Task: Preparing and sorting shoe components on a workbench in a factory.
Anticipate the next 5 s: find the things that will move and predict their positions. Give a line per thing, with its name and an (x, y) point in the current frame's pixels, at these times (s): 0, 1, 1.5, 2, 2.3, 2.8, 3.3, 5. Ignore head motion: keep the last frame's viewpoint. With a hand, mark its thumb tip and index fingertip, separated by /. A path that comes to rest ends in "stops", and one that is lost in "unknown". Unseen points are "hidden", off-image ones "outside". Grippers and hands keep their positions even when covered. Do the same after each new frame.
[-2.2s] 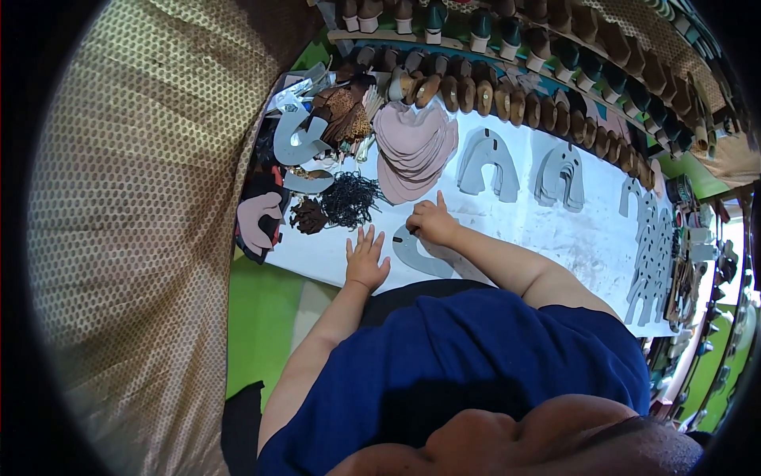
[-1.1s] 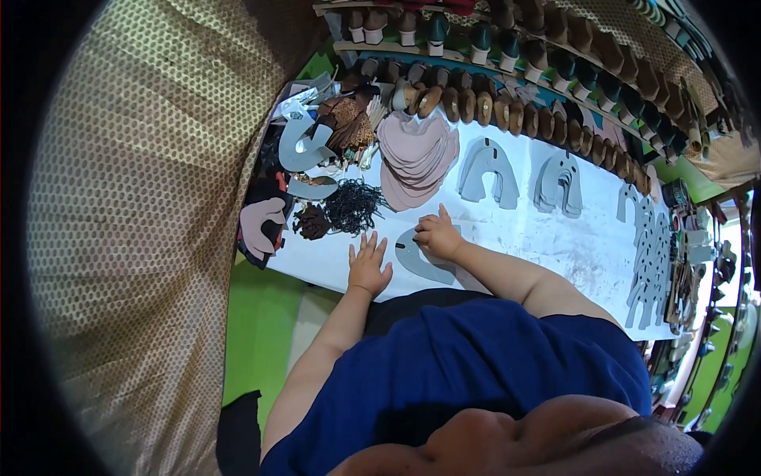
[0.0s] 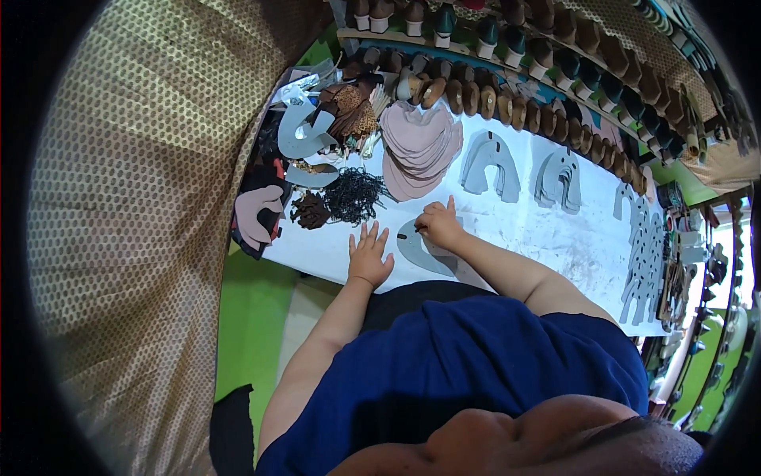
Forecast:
right hand: (422, 231)/(420, 229) (424, 232)/(422, 226) (427, 246)/(417, 234) (427, 249)/(416, 233) (429, 247)/(416, 231) (428, 242)/(423, 228) (426, 245)/(422, 231) (424, 241)/(420, 212)

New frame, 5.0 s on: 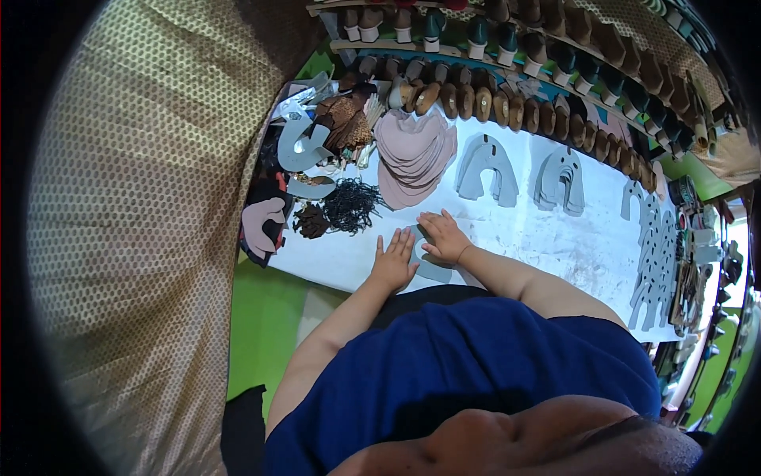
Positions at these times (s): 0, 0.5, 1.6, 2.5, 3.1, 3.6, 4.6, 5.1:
small black tab: hidden hidden (364, 235) (411, 259) (415, 255) (415, 254) hidden hidden
left hand: (417, 265)/(412, 234) (327, 243)/(316, 227) (361, 242)/(361, 237) (403, 277)/(406, 255) (397, 288)/(405, 250) (402, 274)/(395, 236) (400, 256)/(393, 251) (400, 256)/(396, 247)
right hand: (422, 249)/(418, 220) (426, 244)/(425, 219) (405, 243)/(409, 225) (415, 263)/(418, 264) (419, 258)/(423, 257) (413, 279)/(417, 257) (410, 280)/(417, 256) (408, 281)/(412, 259)

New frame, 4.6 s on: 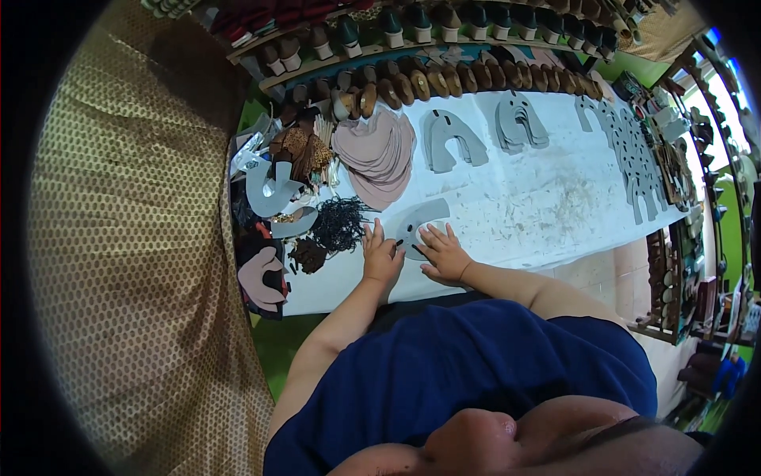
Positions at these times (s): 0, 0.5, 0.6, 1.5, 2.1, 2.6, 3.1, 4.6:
left hand: (404, 252)/(395, 250) (403, 253)/(396, 246) (403, 252)/(396, 244) (406, 249)/(403, 248) (408, 248)/(410, 244) (411, 248)/(408, 244) (398, 243)/(397, 239) (359, 291)/(341, 261)
right hand: (423, 269)/(419, 244) (422, 271)/(416, 250) (422, 271)/(415, 249) (422, 267)/(416, 246) (425, 265)/(424, 253) (427, 261)/(428, 254) (428, 260)/(423, 249) (417, 243)/(408, 222)

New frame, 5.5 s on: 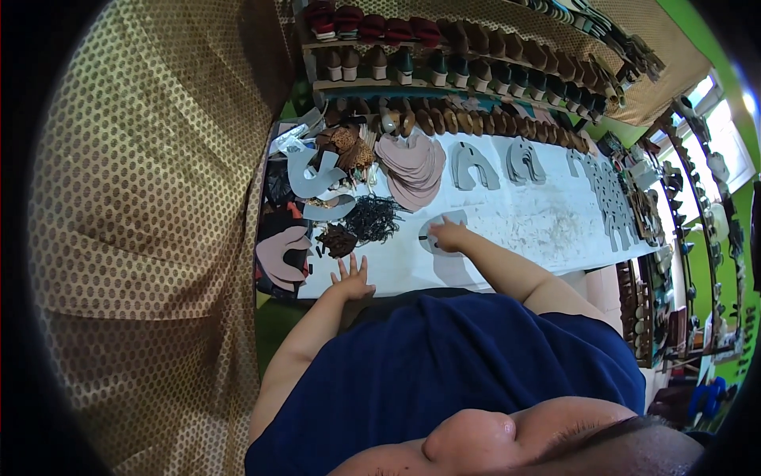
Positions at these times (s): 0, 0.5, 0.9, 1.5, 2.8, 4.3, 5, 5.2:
gray U-shaped shoe upper: (428, 232) (430, 230) (425, 233) (459, 218) (517, 152) stops
gray U-shaped shoe upper: (471, 157) (471, 157) (471, 157) (471, 157) (471, 157) (508, 189) (431, 232) (432, 229)
left hand: (375, 290)/(363, 257) (377, 289)/(363, 255) (376, 290)/(361, 255) (373, 290)/(352, 257) (414, 271)/(377, 244) (415, 261)/(383, 235) unknown
right hand: (444, 244)/(430, 237) (443, 253)/(436, 247) (431, 235)/(419, 226) (476, 211)/(471, 206) (519, 144)/(526, 137) (514, 178)/(509, 177) (423, 235)/(413, 230) (427, 241)/(414, 222)

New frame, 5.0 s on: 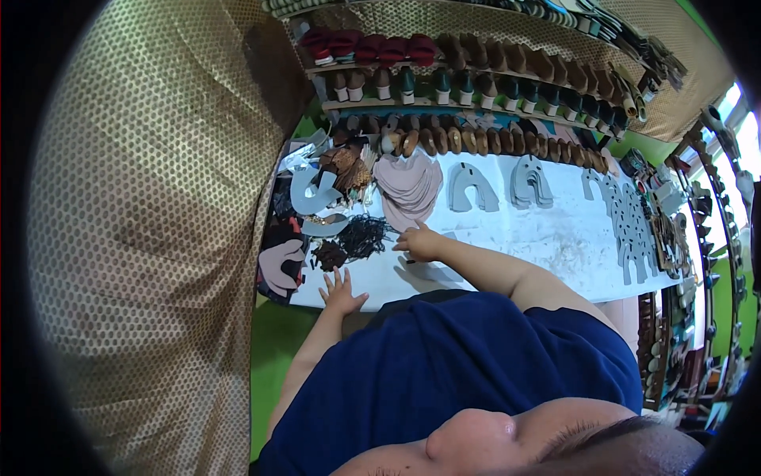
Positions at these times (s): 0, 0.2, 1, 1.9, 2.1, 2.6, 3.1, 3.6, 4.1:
small black tab: hidden hidden hidden hidden hidden hidden (406, 254) (424, 256) (423, 256)
right hand: (411, 257)/(403, 251) (417, 263)/(406, 243) (432, 274)/(425, 252) unknown

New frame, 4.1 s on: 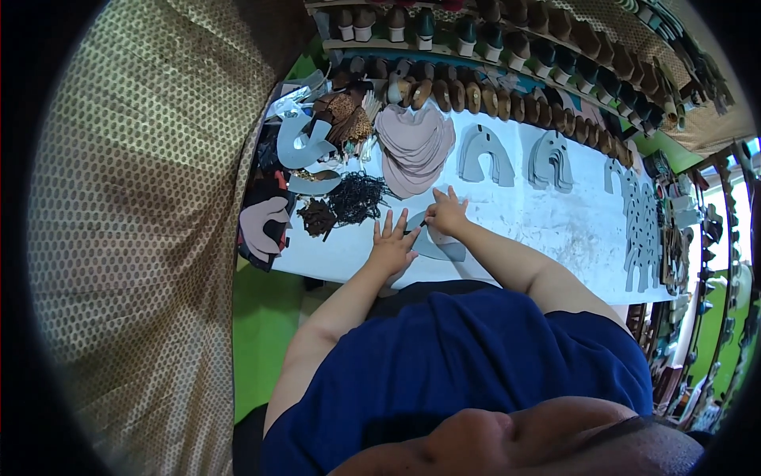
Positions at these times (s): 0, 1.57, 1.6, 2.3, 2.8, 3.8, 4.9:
left hand: (416, 256)/(420, 229) (407, 253)/(410, 228) (407, 253)/(410, 228) (406, 252)/(399, 223) (407, 252)/(403, 230) (420, 232)/(421, 226) (417, 230)/(415, 231)
right hand: (428, 224)/(429, 221) (425, 228)/(425, 224) (425, 227)/(425, 223) (436, 239)/(427, 226) stops

